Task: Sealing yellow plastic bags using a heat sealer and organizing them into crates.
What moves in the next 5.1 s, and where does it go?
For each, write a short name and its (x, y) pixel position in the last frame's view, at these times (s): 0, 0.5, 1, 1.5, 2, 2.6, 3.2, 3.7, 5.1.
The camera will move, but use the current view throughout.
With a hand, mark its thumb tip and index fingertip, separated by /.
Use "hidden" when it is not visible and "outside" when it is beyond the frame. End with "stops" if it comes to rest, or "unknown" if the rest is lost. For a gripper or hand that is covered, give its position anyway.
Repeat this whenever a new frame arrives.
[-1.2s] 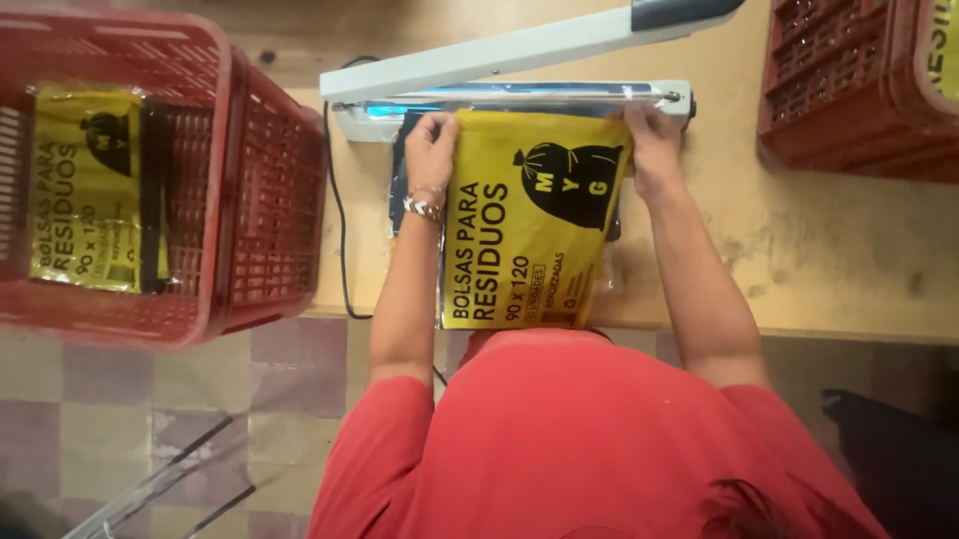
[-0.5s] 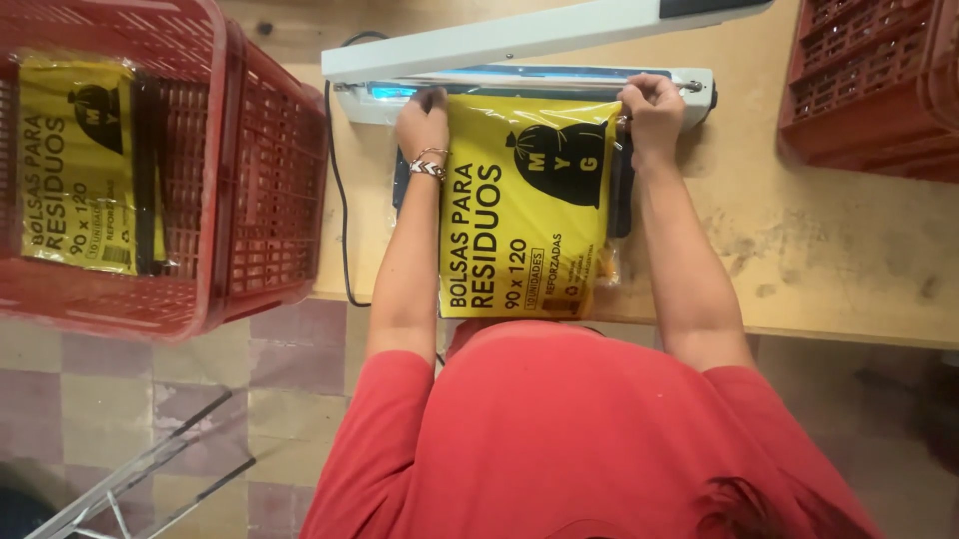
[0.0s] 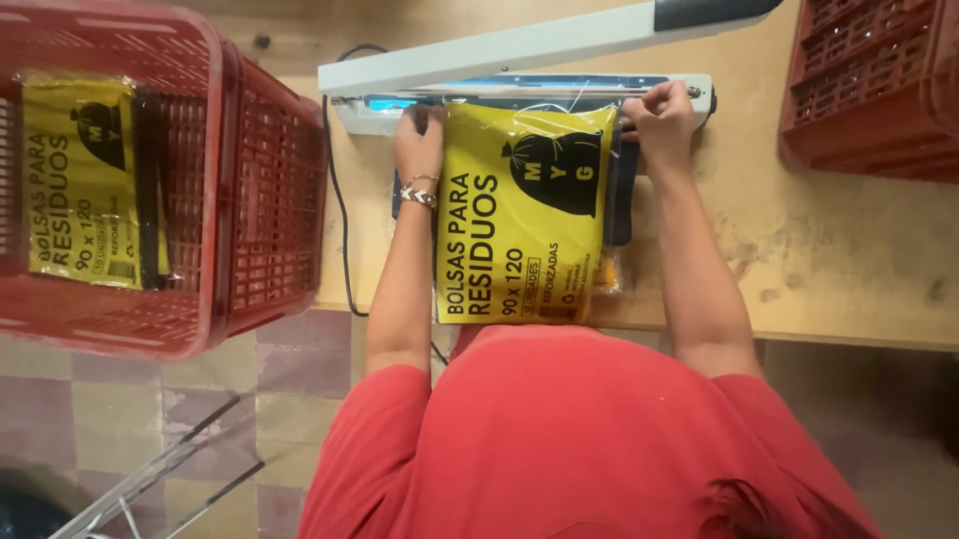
yellow pack of garbage bags: (524, 213) (519, 208) (520, 208) (518, 213) (515, 210) (515, 208) (516, 213) (526, 216) outside
white heat sealer arm with black handle: (547, 39) (547, 39) (551, 49) (525, 86) (526, 90) (531, 90) (527, 83) (543, 47) (533, 43)
left hand: (437, 108)/(436, 114) (427, 105)/(427, 103) (429, 110)/(420, 106) (426, 113)/(419, 115) (454, 133)/(446, 143) (458, 137)/(448, 137) (463, 156)/(442, 138) (470, 165)/(462, 152) (480, 290)/(452, 261)
right hand: (630, 106)/(645, 103) (621, 96)/(604, 84) outside/(556, 20) (540, 43)/(570, 74) (552, 47)/(576, 78) (556, 50)/(575, 79) (551, 44)/(574, 76) (550, 30)/(538, 32) outside

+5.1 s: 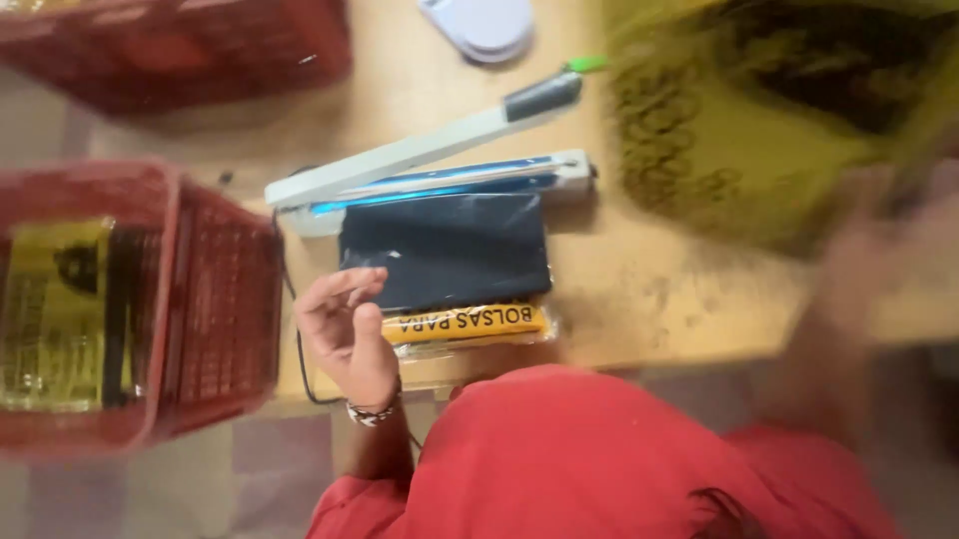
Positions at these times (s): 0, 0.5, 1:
left hand: (367, 305)/(342, 284) (102, 374)/(98, 377) (120, 284)/(100, 282)

